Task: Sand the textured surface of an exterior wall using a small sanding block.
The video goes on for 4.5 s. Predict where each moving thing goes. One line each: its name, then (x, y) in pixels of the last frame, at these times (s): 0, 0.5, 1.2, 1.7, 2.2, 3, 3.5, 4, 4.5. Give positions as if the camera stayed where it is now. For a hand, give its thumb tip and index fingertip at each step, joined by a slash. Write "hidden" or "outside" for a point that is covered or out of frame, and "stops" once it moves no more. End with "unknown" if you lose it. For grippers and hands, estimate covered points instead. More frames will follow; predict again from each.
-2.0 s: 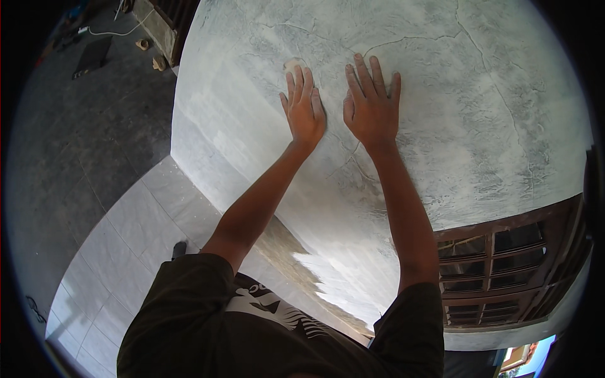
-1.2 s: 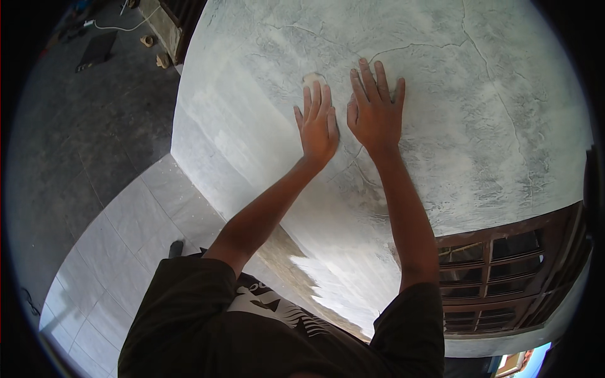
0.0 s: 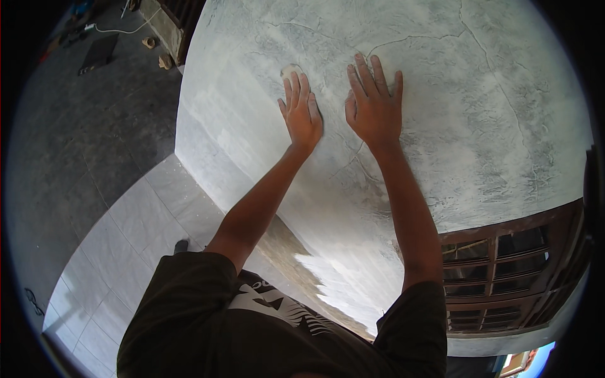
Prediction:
small pale sanding block: (292, 73) (291, 70) (290, 66) (306, 100) (303, 87) (307, 97) (283, 70) (284, 75) hidden

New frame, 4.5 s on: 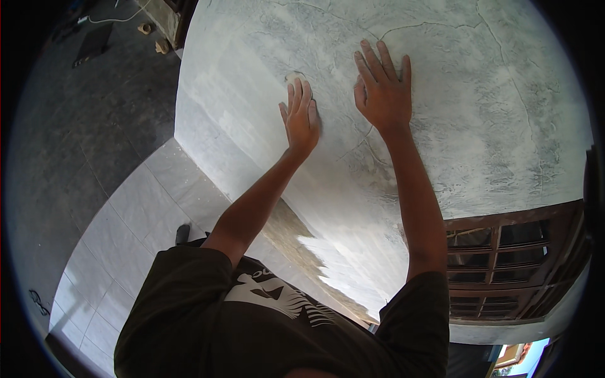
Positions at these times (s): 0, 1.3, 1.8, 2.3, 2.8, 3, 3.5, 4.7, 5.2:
small pale sanding block: hidden (295, 94) (297, 77) (295, 51) (298, 53) (303, 79) (306, 58) (333, 53) (364, 54)
right hand: (363, 80)/(359, 58) (365, 83)/(360, 60) (365, 82)/(361, 60) (365, 83)/(361, 61) (361, 85)/(357, 63) (363, 85)/(359, 63) (362, 87)/(359, 65) (361, 88)/(364, 67) (362, 92)/(379, 72)

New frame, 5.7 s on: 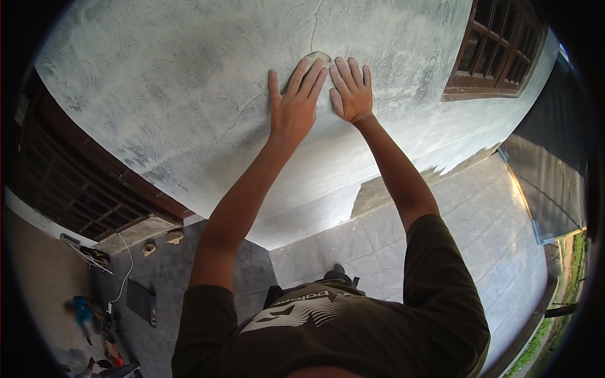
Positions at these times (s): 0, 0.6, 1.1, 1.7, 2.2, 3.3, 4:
small pale sanding block: (316, 62) (302, 91) (307, 85) (311, 63) (304, 89) (344, 63) (322, 95)
left hand: (307, 101)/(321, 77) (293, 117)/(309, 96) (293, 109)/(310, 89) (300, 100)/(315, 77) (295, 115)/(309, 94) (295, 88)/(311, 68) (295, 87)/(312, 71)
right hand: (330, 90)/(328, 67) (331, 91)/(334, 66) (331, 91)/(335, 67) (330, 92)/(337, 68) (327, 92)/(335, 67) (313, 86)/(333, 66) (304, 107)/(316, 90)

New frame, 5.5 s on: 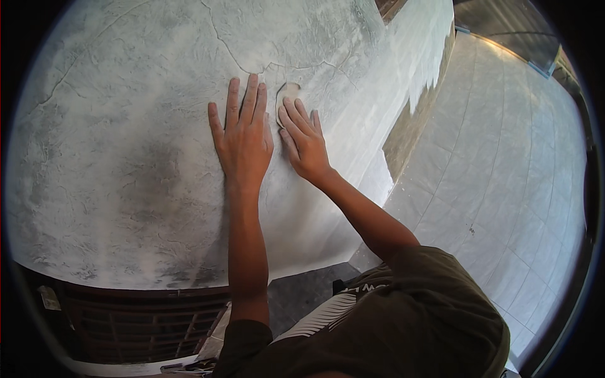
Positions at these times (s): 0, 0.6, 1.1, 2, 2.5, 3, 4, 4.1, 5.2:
small pale sanding block: (288, 97) (278, 77) (278, 64) (301, 111) (289, 98) (282, 63) (292, 86) (291, 68) (296, 106)
left hand: (258, 117)/(259, 88) (258, 120)/(258, 88) (263, 117)/(260, 86) (263, 118)/(259, 88) (262, 119)/(259, 88) (264, 117)/(261, 88) (268, 121)/(265, 90) stops
right hand: (279, 129)/(277, 105) (275, 120)/(272, 96) (278, 106)/(274, 82) (295, 137)/(290, 116) (285, 131)/(280, 109) (281, 106)/(277, 82) (287, 119)/(285, 95) (284, 103)/(282, 78) (291, 137)/(287, 117)

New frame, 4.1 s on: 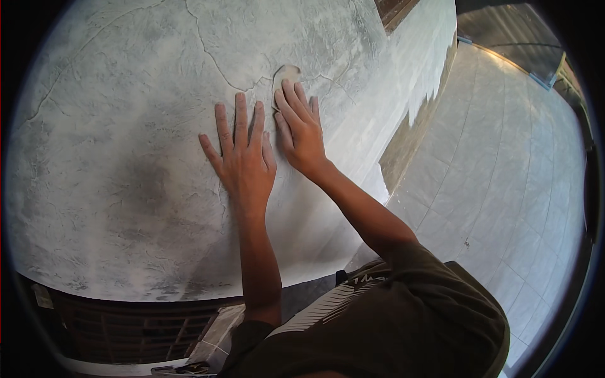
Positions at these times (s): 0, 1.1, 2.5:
small pale sanding block: (286, 81) (291, 121) (279, 76)
right hand: (277, 118)/(277, 92) (285, 153)/(281, 132) (272, 117)/(270, 92)

